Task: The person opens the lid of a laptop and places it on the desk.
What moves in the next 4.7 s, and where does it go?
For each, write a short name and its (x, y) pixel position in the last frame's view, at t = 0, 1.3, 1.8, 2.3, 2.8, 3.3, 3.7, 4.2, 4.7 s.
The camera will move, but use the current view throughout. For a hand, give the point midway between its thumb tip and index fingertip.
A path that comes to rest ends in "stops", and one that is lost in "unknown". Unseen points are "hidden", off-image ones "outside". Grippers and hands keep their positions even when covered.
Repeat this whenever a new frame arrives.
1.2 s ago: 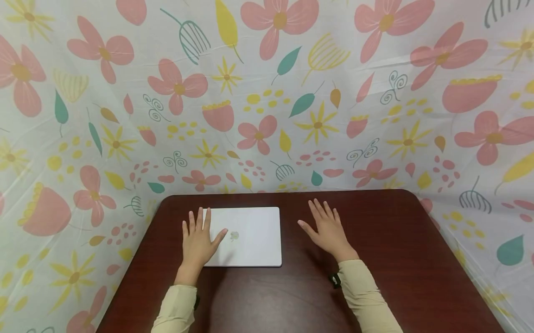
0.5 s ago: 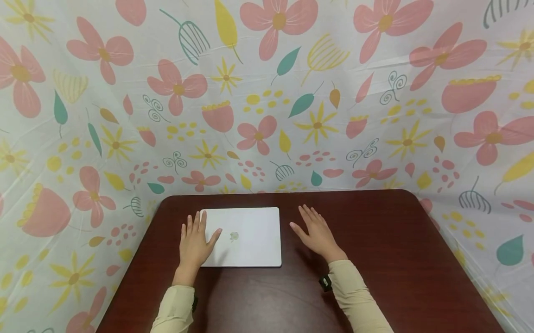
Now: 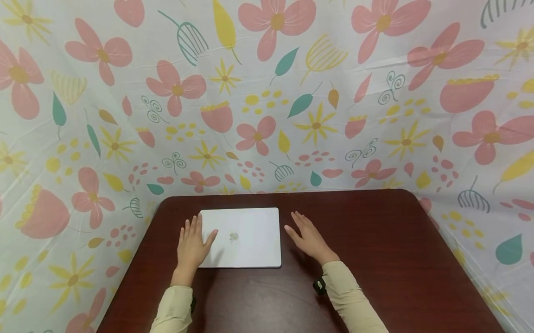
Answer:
silver laptop: (235, 238) (235, 238) (236, 237) (235, 237) (238, 237) (242, 237) (246, 237) (251, 237) (258, 236)
left hand: (217, 222) (207, 236) (205, 239) (204, 240) (207, 241) (211, 241) (214, 241) (220, 240) (226, 240)
right hand: (298, 220) (287, 234) (286, 236) (286, 235) (289, 234) (293, 233) (297, 232) (304, 232) (310, 232)

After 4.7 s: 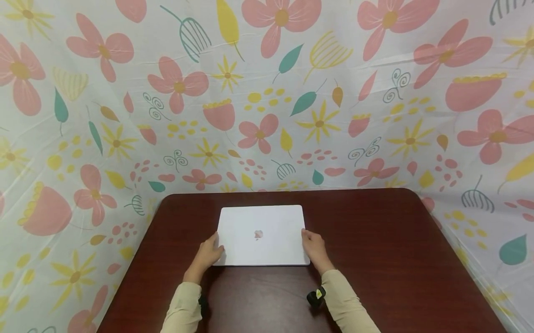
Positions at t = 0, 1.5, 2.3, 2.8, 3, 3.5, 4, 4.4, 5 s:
silver laptop: (259, 235) (275, 235) (283, 235) stops
left hand: (228, 238) (243, 239) (250, 239) (251, 239) (252, 240) (254, 242) (254, 249) stops
right hand: (312, 231) (330, 230) (338, 230) (340, 229) (340, 230) (337, 228) (313, 234) (301, 252) (304, 256)

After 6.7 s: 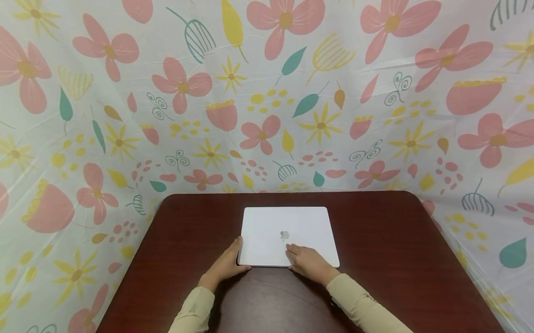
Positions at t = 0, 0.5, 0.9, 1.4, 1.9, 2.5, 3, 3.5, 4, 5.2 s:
silver laptop: (285, 237) (286, 236) (286, 236) (286, 235) (286, 235) (287, 235) (288, 234) (287, 230) (288, 224) (287, 215)
right hand: (297, 259) (297, 258) (297, 255) (298, 249) (297, 242) (299, 230) (295, 209) (295, 197) (297, 181) (298, 160)

